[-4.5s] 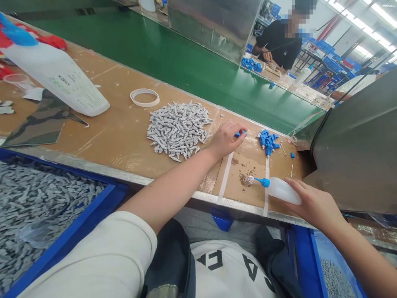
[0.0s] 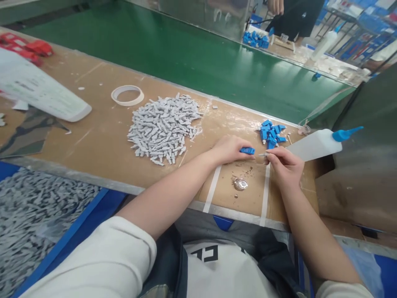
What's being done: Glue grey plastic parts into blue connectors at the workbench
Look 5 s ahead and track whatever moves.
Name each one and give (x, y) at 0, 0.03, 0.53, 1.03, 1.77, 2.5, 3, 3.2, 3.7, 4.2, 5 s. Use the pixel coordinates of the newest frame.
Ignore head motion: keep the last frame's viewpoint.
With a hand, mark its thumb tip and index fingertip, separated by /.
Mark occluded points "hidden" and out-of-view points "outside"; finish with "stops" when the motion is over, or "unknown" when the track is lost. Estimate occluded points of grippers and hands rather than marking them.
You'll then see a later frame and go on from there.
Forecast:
small grey plastic part: (262, 155) (263, 153) (257, 152) (256, 151) (255, 151) hidden hidden hidden hidden hidden hidden
blue plastic connector: hidden hidden hidden hidden hidden hidden hidden (252, 136) (249, 137) (251, 143) (251, 148)
small grey plastic part: hidden hidden hidden hidden hidden hidden (241, 117) (264, 162) (244, 183) (257, 168) (260, 151)
left hand: (254, 158)/(251, 154) (254, 158)/(251, 154) (255, 158)/(250, 155) (253, 140)/(243, 149) (252, 138)/(246, 148) unknown
right hand: (268, 155)/(266, 155) (268, 154)/(266, 153) (261, 151)/(257, 151) (259, 151)/(259, 161) (257, 150)/(258, 161) unknown

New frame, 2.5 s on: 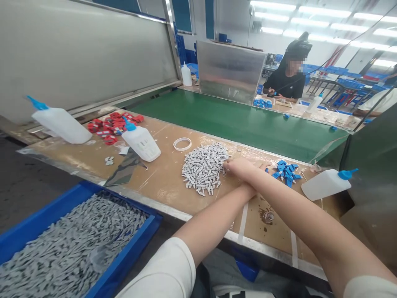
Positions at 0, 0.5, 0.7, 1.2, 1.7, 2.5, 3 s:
blue plastic connector: hidden hidden (273, 172) (270, 173) (273, 178) (274, 182) (271, 185)
small grey plastic part: hidden (268, 160) (288, 193) (273, 212) (283, 199) (281, 185) hidden

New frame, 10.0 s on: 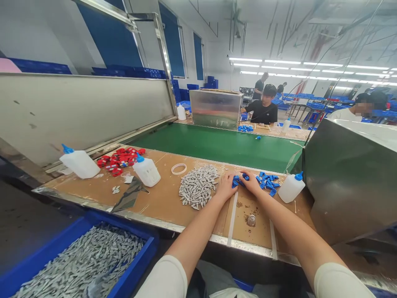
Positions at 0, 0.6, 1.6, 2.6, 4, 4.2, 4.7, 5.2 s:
handful of blue connectors: (239, 180) (239, 180) (209, 170) (231, 178) (249, 188) (248, 189) (247, 195) (247, 196)
blue plastic connector: hidden hidden hidden hidden (246, 183) (243, 184) (251, 187) (255, 186)
small grey plastic part: hidden hidden hidden (250, 188) (251, 214) (251, 215) (260, 190) (258, 189)
left hand: (236, 186)/(235, 175) (234, 183)/(236, 178) (209, 163)/(206, 157) (231, 166)/(235, 167) (255, 185)/(253, 186) (254, 182)/(251, 188) (253, 184)/(250, 194) (254, 183)/(253, 192)
right hand: (240, 177)/(239, 173) (243, 183)/(240, 177) (241, 165)/(238, 166) (250, 189)/(248, 188) (256, 216)/(251, 218) (257, 219)/(251, 219) (262, 189)/(260, 190) (262, 190)/(259, 189)

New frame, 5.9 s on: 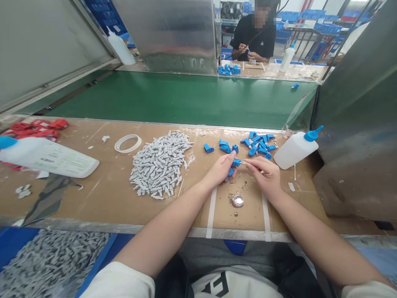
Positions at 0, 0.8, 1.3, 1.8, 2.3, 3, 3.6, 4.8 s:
handful of blue connectors: (231, 171) hidden hidden (208, 159) (144, 147) (222, 152) (232, 160) hidden
blue plastic connector: (236, 162) (238, 161) (239, 167) (240, 163) (263, 163) (263, 163) (263, 163) hidden
small grey plastic part: (244, 163) (244, 162) (247, 170) (248, 165) hidden hidden (262, 167) hidden
blue plastic connector: hidden hidden hidden hidden (132, 142) (222, 152) (233, 160) (239, 166)
small grey plastic part: hidden hidden hidden hidden hidden (245, 176) (239, 200) (248, 166)
left hand: (237, 151)/(236, 165) (245, 161)/(238, 168) (247, 166)/(237, 170) (215, 145)/(209, 143) (103, 129)/(138, 137) (231, 153)/(230, 153) (242, 164)/(240, 162) (245, 172)/(244, 168)
right hand: (247, 165)/(243, 164) (247, 162)/(246, 169) (244, 174)/(244, 172) (248, 166)/(255, 174) (193, 169)/(188, 167) (244, 179)/(243, 175) (243, 204)/(240, 204) (249, 167)/(248, 168)

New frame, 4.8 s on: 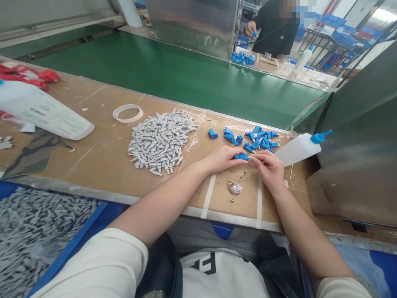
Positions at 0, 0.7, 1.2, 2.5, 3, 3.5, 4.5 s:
blue plastic connector: (241, 156) (242, 160) (250, 153) (267, 155) stops
small grey plastic part: (251, 157) (250, 161) (255, 158) hidden hidden hidden (263, 161)
blue plastic connector: hidden hidden (200, 123) (179, 99) (243, 152) (247, 152) (246, 155)
small grey plastic part: hidden hidden hidden (204, 134) (248, 153) (245, 156) (251, 160)
left hand: (246, 163)/(245, 159) (247, 165)/(244, 163) (198, 122)/(191, 111) (175, 97)/(183, 94) (250, 149)/(242, 158) (249, 157)/(239, 160) (244, 151)/(243, 145)
right hand: (252, 158)/(250, 160) (250, 161)/(249, 164) (256, 157)/(256, 161) (205, 133)/(207, 136) (249, 156)/(243, 154) (247, 159)/(247, 168) (243, 189)/(253, 192)

